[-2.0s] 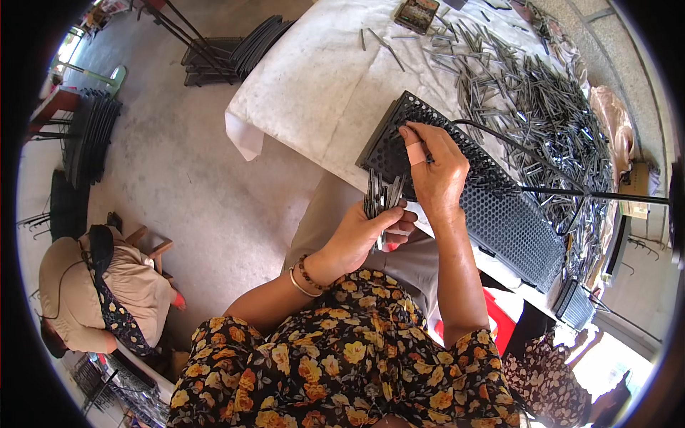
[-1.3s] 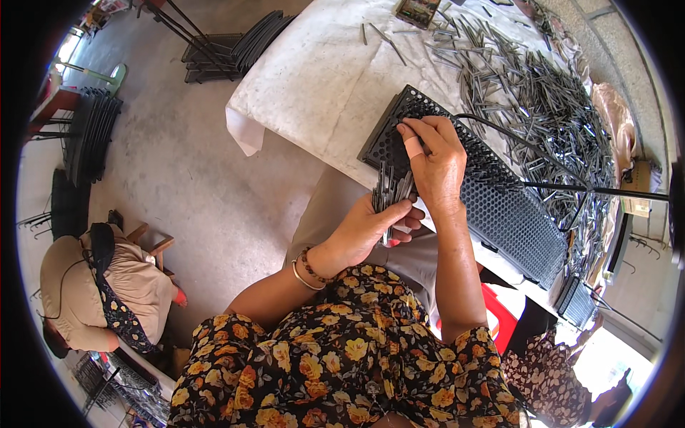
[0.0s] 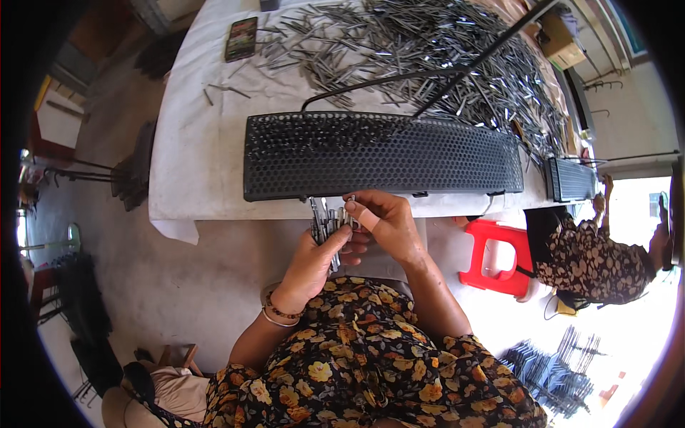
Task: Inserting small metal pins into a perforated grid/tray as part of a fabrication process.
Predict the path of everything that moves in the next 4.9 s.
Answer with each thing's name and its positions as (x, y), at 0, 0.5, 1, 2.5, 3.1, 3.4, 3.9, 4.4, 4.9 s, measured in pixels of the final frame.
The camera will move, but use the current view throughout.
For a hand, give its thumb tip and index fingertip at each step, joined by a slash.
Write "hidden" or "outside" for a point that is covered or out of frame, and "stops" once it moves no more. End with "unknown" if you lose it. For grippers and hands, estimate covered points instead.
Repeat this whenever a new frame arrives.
bundle of metal pins: (327, 225) (332, 225) (339, 220) (374, 206) (375, 205) (377, 203) (370, 205) (369, 206) (372, 199)
thin metal pin: hidden hidden hidden (395, 193) (395, 188) (395, 187) (412, 165) hidden hidden
left hand: (347, 226)/(359, 229) (348, 227)/(357, 228) (355, 219)/(363, 220) (390, 210)/(397, 210) (391, 209)/(400, 211) (394, 210)/(402, 212) (387, 206)/(395, 205) stops
right hand: (351, 205)/(347, 198) (358, 209)/(354, 196) (369, 205)/(362, 198) (424, 113)/(428, 106) (418, 118)/(421, 111) (421, 121)/(425, 115) (416, 152)/(414, 148) (415, 122)/(418, 113) (399, 155)/(401, 142)

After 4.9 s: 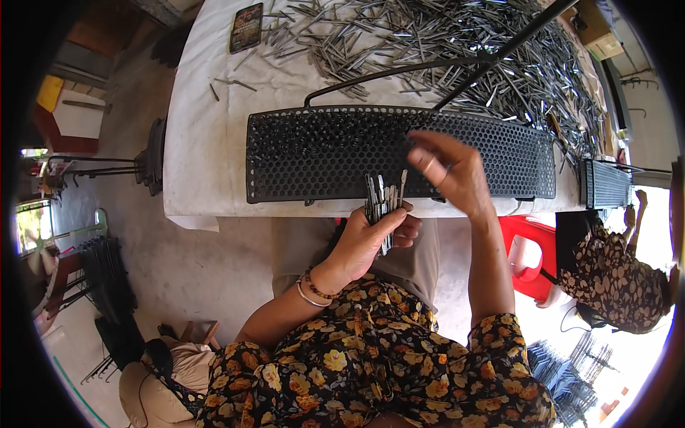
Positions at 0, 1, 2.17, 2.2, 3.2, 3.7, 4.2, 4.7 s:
right hand: (413, 158)/(416, 141) (414, 163)/(413, 151) (398, 166)/(398, 159) (391, 179)/(390, 172) (439, 120)/(443, 116) (403, 181)/(403, 175) (436, 124)/(440, 120) (416, 135)/(422, 127)

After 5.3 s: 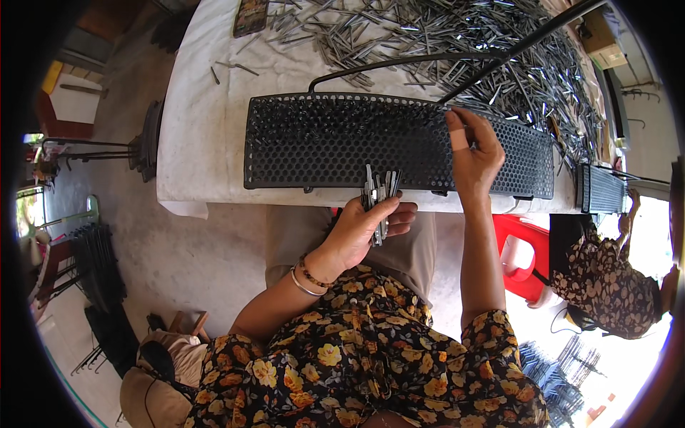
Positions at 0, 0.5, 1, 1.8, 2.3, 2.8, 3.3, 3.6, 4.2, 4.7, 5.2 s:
bundle of metal pins: (379, 195) (374, 196) (371, 197) (368, 199) (371, 207) (371, 204) (368, 202) (368, 202) (368, 202) (364, 198) (360, 199)
thin metal pin: hidden hidden (389, 184) (397, 179) (422, 119) hidden hidden hidden hidden hidden hidden
left hand: (394, 197)/(405, 198) (391, 199)/(401, 196) (386, 197)/(397, 198) (386, 198)/(398, 193) (390, 204)/(403, 203) (387, 203)/(399, 204) (385, 201)/(397, 202) (385, 201)/(396, 203) (383, 202)/(396, 201) (382, 199)/(395, 195) (378, 197)/(392, 194)
right hand: (449, 117)/(453, 110) (429, 137)/(433, 128) (418, 119)/(422, 112) (403, 159)/(403, 156) (427, 120)/(428, 114) (428, 121)/(431, 114) (429, 120)/(431, 112) (432, 125)/(431, 118) (418, 132)/(420, 121) (401, 157)/(403, 150) (414, 130)/(415, 124)

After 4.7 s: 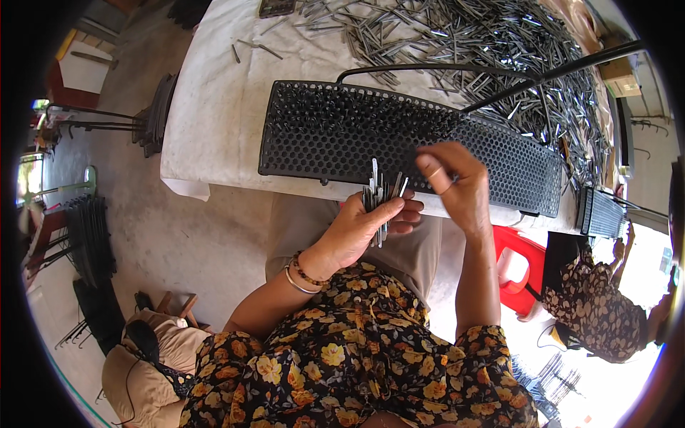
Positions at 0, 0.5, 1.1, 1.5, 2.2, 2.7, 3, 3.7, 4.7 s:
bundle of metal pins: (380, 197) (376, 198) (376, 193) (376, 192) (377, 197) (376, 196) (375, 191) (352, 195) (345, 193)
left hand: (399, 200)/(411, 198) (396, 198)/(408, 196) (391, 198)/(404, 201) (396, 197)/(408, 199) (394, 199)/(410, 201) (392, 196)/(405, 204) (390, 196)/(401, 200) (365, 201)/(378, 209) (358, 192)/(376, 197)
right hand: (424, 161)/(425, 154) (440, 136)/(441, 129) (416, 135)/(419, 124) (400, 173)/(397, 171) (434, 130)/(434, 122) (431, 136)/(431, 127) (424, 140)/(425, 128) (372, 167)/(371, 166) (365, 133)/(364, 119)

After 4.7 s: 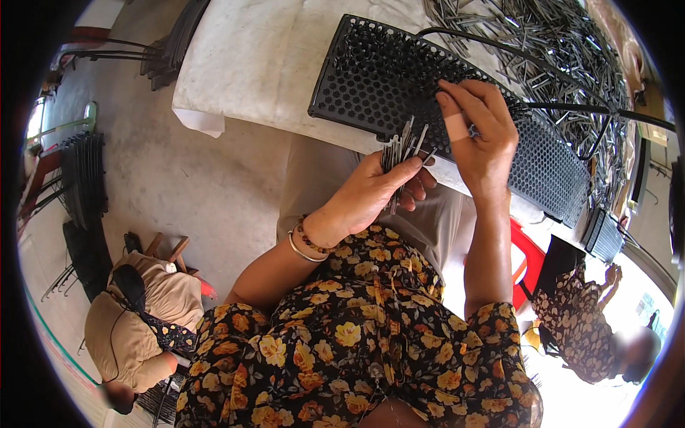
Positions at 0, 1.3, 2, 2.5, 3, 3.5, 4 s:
bundle of metal pins: (399, 155) (402, 153) (411, 156) (410, 162) (410, 157) (420, 162) (418, 169)
thin metal pin: hidden (416, 136) (436, 133) (443, 101) hidden hidden hidden
left hand: (416, 158)/(430, 167) (416, 153)/(429, 167) (424, 163)/(434, 169) (426, 168)/(435, 176) (427, 159)/(440, 162) (437, 162)/(448, 170) (437, 174)/(447, 180)
right hand: (445, 98)/(448, 84) (441, 93)/(448, 84) (446, 121)/(445, 114) (455, 99)/(460, 89) (454, 129)/(455, 121) (484, 103)/(487, 96) (468, 105)/(473, 95)

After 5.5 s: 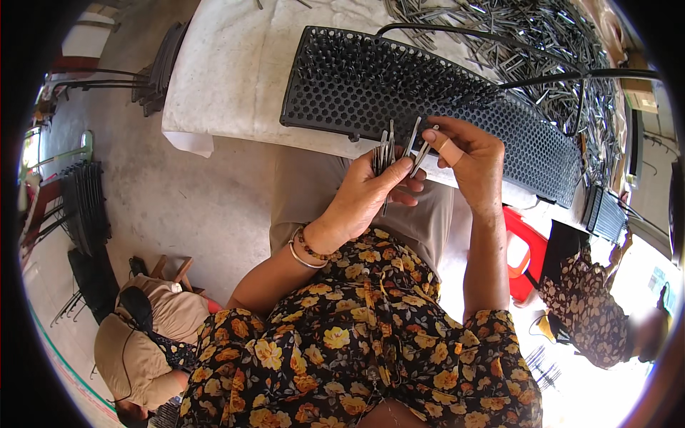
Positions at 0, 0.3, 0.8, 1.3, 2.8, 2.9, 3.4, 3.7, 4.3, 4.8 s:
bundle of metal pins: (386, 158) (396, 158) (389, 159) (380, 161) (222, 106) (243, 115) (309, 152) (321, 148) (323, 149) (335, 143)
thin metal pin: hidden hidden hidden hidden hidden hidden (316, 129) (342, 110) hidden hidden
left hand: (406, 159)/(417, 164) (414, 165)/(424, 169) (407, 157)/(419, 161) (400, 159)/(413, 163) (237, 97)/(258, 89) (254, 103)/(275, 97) (326, 152)/(342, 160) (339, 147)/(360, 152) (334, 145)/(353, 153) (349, 148)/(368, 143)
right hand: (429, 133)/(429, 122) (422, 143)/(425, 128) (458, 92)/(466, 81) (436, 102)/(441, 90) (342, 69)/(343, 59) (339, 74)/(337, 62) (337, 74)/(337, 62) (350, 81)/(346, 81) (351, 87)/(355, 74) (382, 71)/(383, 63)

